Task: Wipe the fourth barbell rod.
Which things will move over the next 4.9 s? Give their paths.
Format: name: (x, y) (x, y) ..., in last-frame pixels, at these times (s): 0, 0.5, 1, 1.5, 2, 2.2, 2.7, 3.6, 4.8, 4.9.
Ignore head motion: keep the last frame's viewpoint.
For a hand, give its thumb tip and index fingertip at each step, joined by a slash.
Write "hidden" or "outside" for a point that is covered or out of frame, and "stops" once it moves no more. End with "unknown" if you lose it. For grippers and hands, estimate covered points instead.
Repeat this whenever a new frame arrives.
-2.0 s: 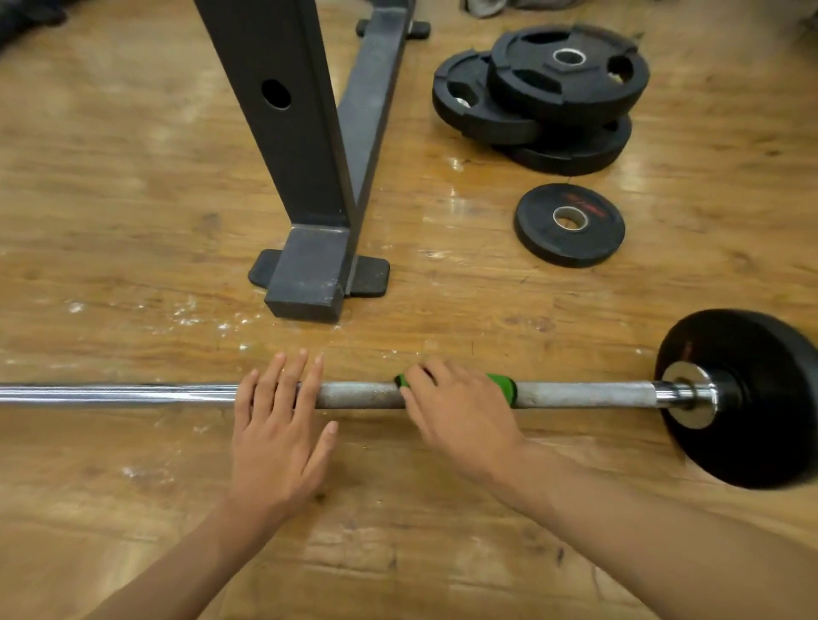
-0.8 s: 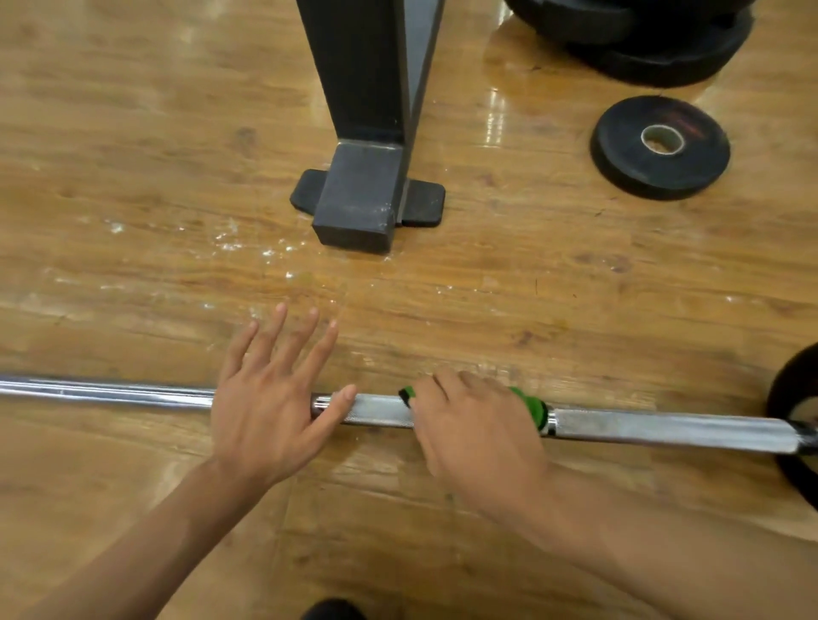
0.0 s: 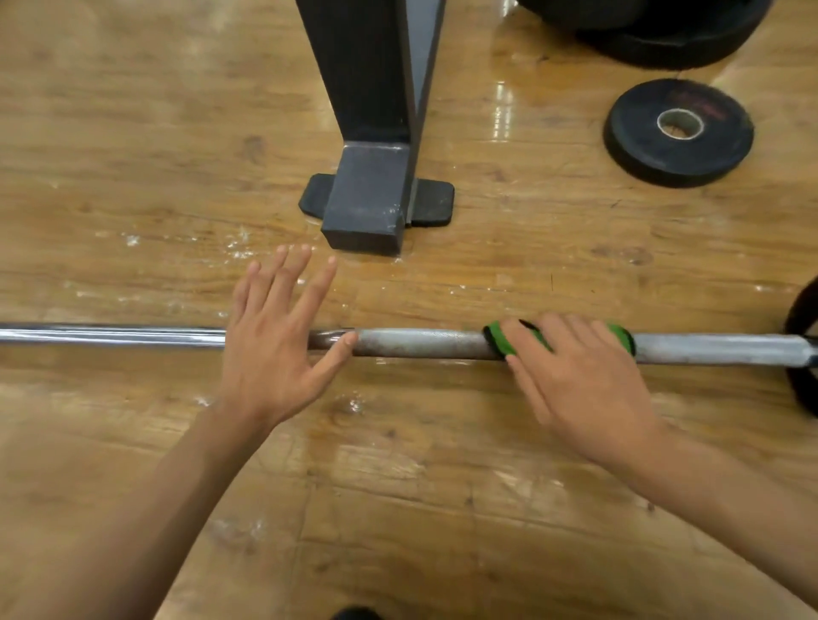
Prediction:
steel barbell with black plates: (134, 336) (151, 290) (181, 248) (176, 232) (177, 240) (183, 246) (205, 278) (199, 334) (155, 336) (146, 334)
green cloth with black trim: (559, 339) (478, 291) (458, 255) (450, 236) (505, 249) (551, 254) (564, 284) (540, 335) (540, 330) (543, 328)
left hand: (351, 323)/(328, 257) (348, 278)/(323, 223) (350, 256)/(334, 215) (357, 238)/(338, 203) (368, 252)/(339, 219) (367, 262)/(338, 228) (440, 249)/(419, 207) (439, 321)/(423, 268) (338, 349)/(325, 296) (324, 342)/(307, 289)
right hand: (517, 350)/(517, 324) (443, 296)/(448, 283) (422, 255)/(424, 248) (411, 239)/(418, 233) (445, 232)/(451, 241) (509, 239)/(515, 253) (526, 276)/(529, 283) (483, 314)/(483, 330) (497, 316)/(505, 318) (498, 313)/(506, 315)

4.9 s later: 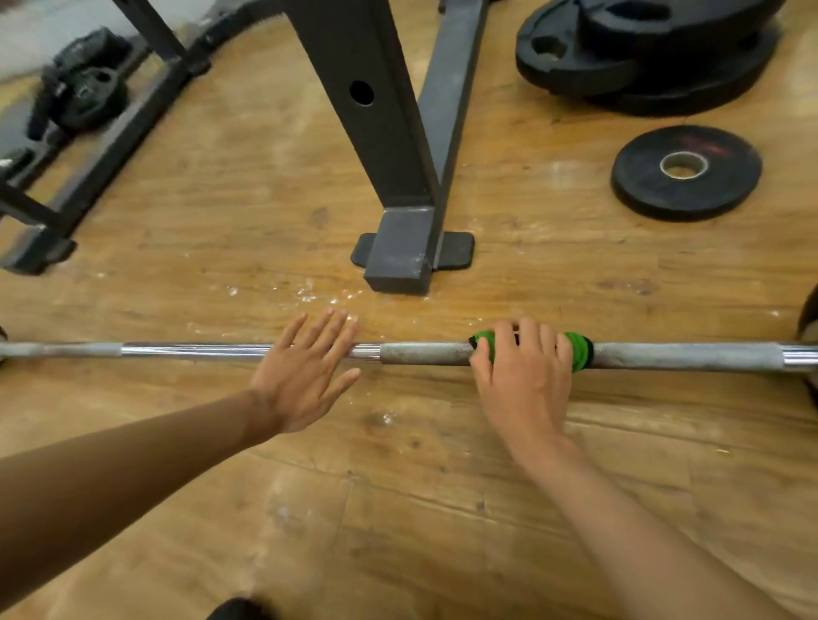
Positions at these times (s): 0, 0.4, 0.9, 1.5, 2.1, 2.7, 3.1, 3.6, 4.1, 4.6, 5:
steel barbell with black plates: (236, 352) (218, 344) (240, 324) (254, 307) (268, 291) (273, 280) (268, 267) (264, 265) (244, 306) (231, 348) (224, 387)
green cloth with black trim: (532, 349) (425, 343) (429, 320) (422, 299) (459, 278) (512, 267) (434, 252) (435, 248) (438, 296) (408, 346) (314, 389)
left hand: (356, 361)/(348, 322) (347, 353)/(350, 309) (355, 316)/(356, 290) (360, 296)/(355, 271) (362, 274)/(358, 247) (364, 259)/(361, 231) (367, 242)/(364, 216) (365, 240)/(367, 218) (312, 296)/(315, 258) (258, 327)/(256, 293) (241, 375)/(253, 336)
right hand: (491, 337)/(503, 340) (374, 329)/(387, 335) (386, 306)/(398, 316) (389, 299)/(402, 289) (436, 278)/(448, 267) (484, 267)/(504, 251) (394, 261)/(406, 235) (394, 246)/(413, 243) (399, 286)/(414, 289) (378, 339)/(397, 342) (281, 401)/(301, 373)

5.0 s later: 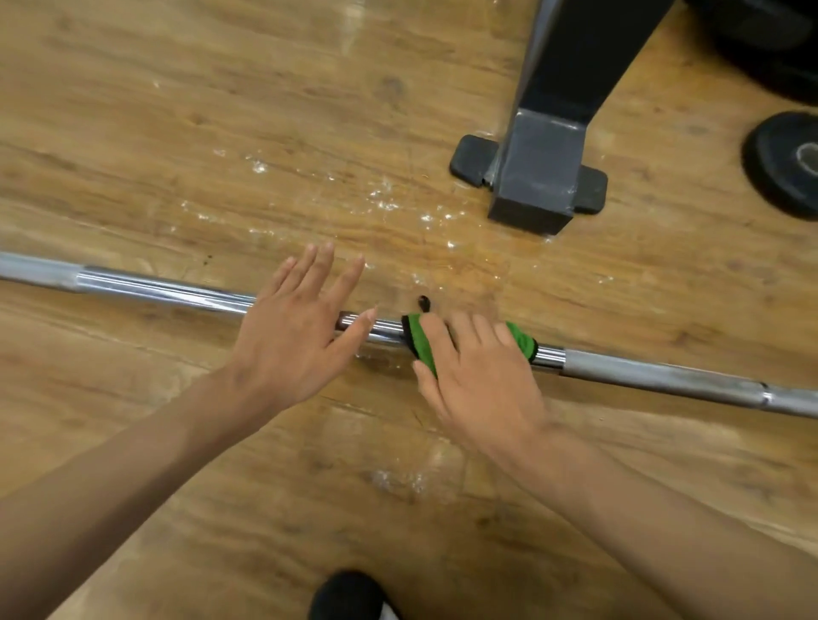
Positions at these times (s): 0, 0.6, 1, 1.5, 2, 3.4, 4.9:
steel barbell with black plates: (326, 320) (317, 366) (350, 377) (344, 401) (337, 443) (342, 316) (351, 268)
green cloth with black trim: (469, 341) (448, 386) (509, 410) (487, 425) (526, 466) (405, 324) (440, 280)
left hand: (373, 310)/(356, 250) (378, 343)/(362, 289) (376, 344)/(363, 293) (365, 370)/(351, 314) (317, 405)/(309, 341) (285, 287)/(261, 240) (303, 229)/(277, 196)
right hand: (423, 352)/(435, 315) (402, 394)/(400, 345) (474, 413)/(439, 355) (450, 447)/(426, 381) (513, 499)/(486, 489) (389, 336)/(336, 295) (434, 297)/(371, 252)

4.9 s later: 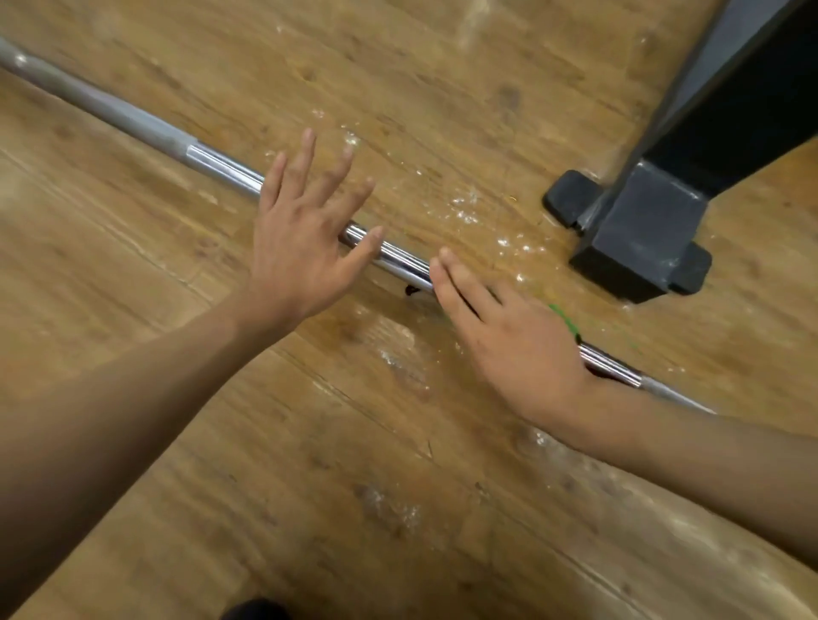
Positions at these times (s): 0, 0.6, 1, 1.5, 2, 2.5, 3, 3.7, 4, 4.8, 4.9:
steel barbell with black plates: (415, 272) (383, 405) (368, 482) (361, 412) (423, 311) (448, 287) (413, 282) (393, 262) (399, 273) (371, 325) (370, 342)
green cloth with black trim: (505, 316) (431, 441) (498, 553) (429, 441) (486, 342) (491, 315) (475, 322) (341, 239) (369, 261) (243, 250) (231, 265)
left hand: (383, 218)/(365, 174) (296, 359)/(276, 284) (254, 413)/(241, 335) (290, 366)/(270, 297) (378, 269)/(349, 206) (340, 242)/(351, 186) (218, 153)/(227, 132) (170, 124)/(191, 100) (171, 132)/(186, 108) (132, 186)/(142, 150) (120, 199)/(128, 156)
right hand: (491, 331)/(443, 263) (427, 450)/(366, 377) (504, 577)/(441, 520) (381, 456)/(353, 383) (435, 345)/(419, 273) (456, 319)/(441, 244) (448, 339)/(420, 254) (305, 248)/(282, 192) (376, 291)/(320, 222) (216, 270)/(184, 203) (201, 279)/(171, 209)

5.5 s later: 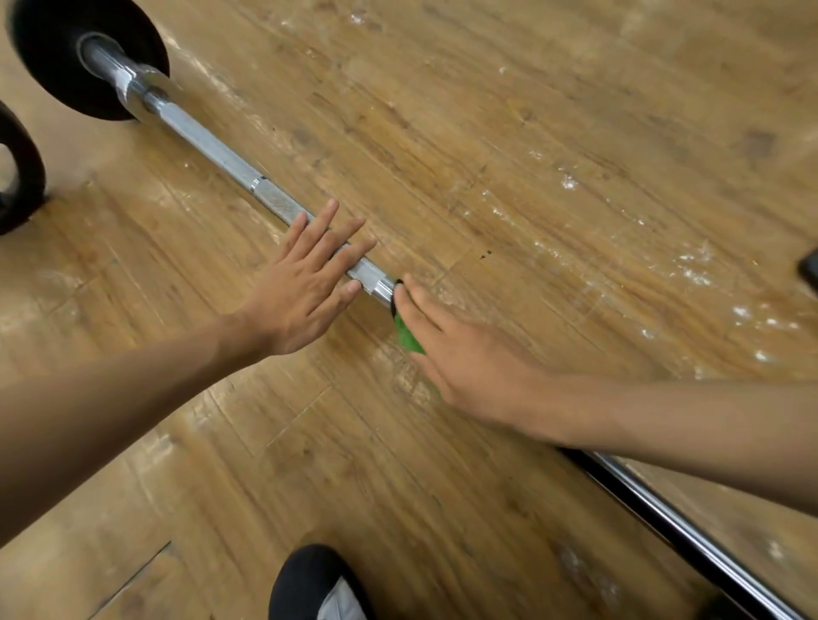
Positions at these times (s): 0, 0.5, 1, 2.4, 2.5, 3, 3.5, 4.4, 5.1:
steel barbell with black plates: (575, 447) (611, 421) (653, 347) (712, 271) (704, 293) (653, 357) (571, 438) (607, 398) (682, 268)
green cloth with black trim: (441, 340) (462, 302) (526, 255) (612, 222) (552, 203) (624, 346) (514, 390) (522, 336) (543, 212)
left hand: (358, 276)/(369, 234) (395, 243)/(402, 209) (450, 180)/(454, 166) (490, 123)/(498, 101) (488, 131)/(493, 107) (427, 202)/(433, 168) (350, 292)/(356, 234) (400, 251)/(399, 194) (446, 129)/(450, 91)
right hand: (411, 349)/(400, 278) (462, 325)/(410, 247) (519, 279)/(482, 222) (598, 222)/(568, 172) (537, 204)/(529, 140) (623, 351)/(578, 293) (524, 402)/(470, 360) (511, 376)/(481, 284) (499, 221)/(500, 157)

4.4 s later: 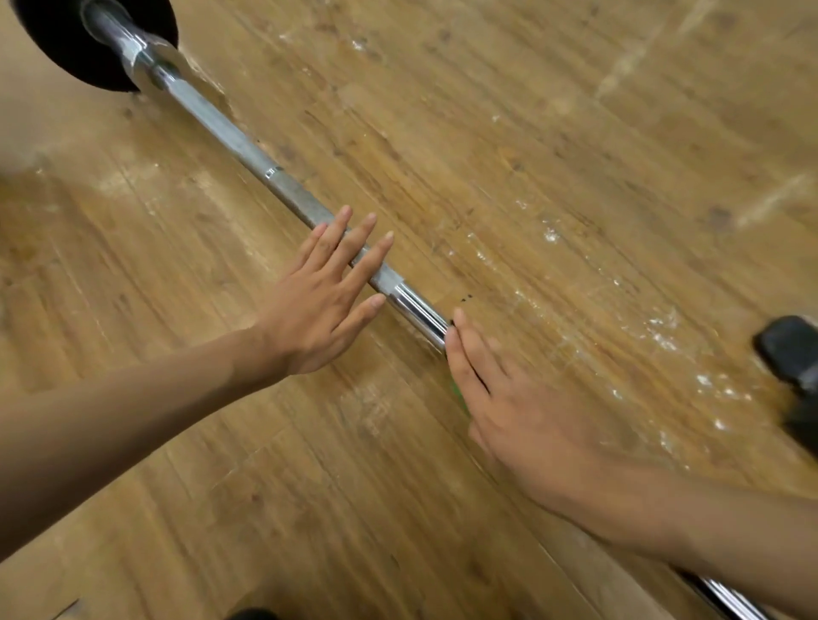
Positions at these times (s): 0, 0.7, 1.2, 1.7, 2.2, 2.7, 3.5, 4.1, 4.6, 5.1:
steel barbell with black plates: (582, 467) (660, 342) (677, 248) (636, 183) (690, 208) (692, 180) (728, 190) (703, 203) (669, 160) (634, 83)
green cloth with black trim: (498, 390) (528, 266) (563, 217) (541, 166) (639, 227) (559, 160) (582, 162) (528, 158) (536, 143) (545, 143)
left hand: (382, 290)/(386, 231) (440, 171)/(446, 133) (448, 118)/(467, 101) (452, 112)/(462, 104) (446, 75)/(458, 63) (457, 70)/(466, 53) (448, 80)/(459, 50) (445, 79)/(454, 52) (448, 70)/(470, 39) (425, 86)/(481, 65)
right hand: (484, 429)/(462, 332) (485, 269)/(490, 206) (522, 214)/(531, 154) (492, 141)/(517, 134) (595, 200)/(614, 207) (524, 127)/(542, 144) (590, 123)/(568, 155) (513, 119)/(523, 148) (524, 98)/(527, 136) (543, 118)/(565, 145)

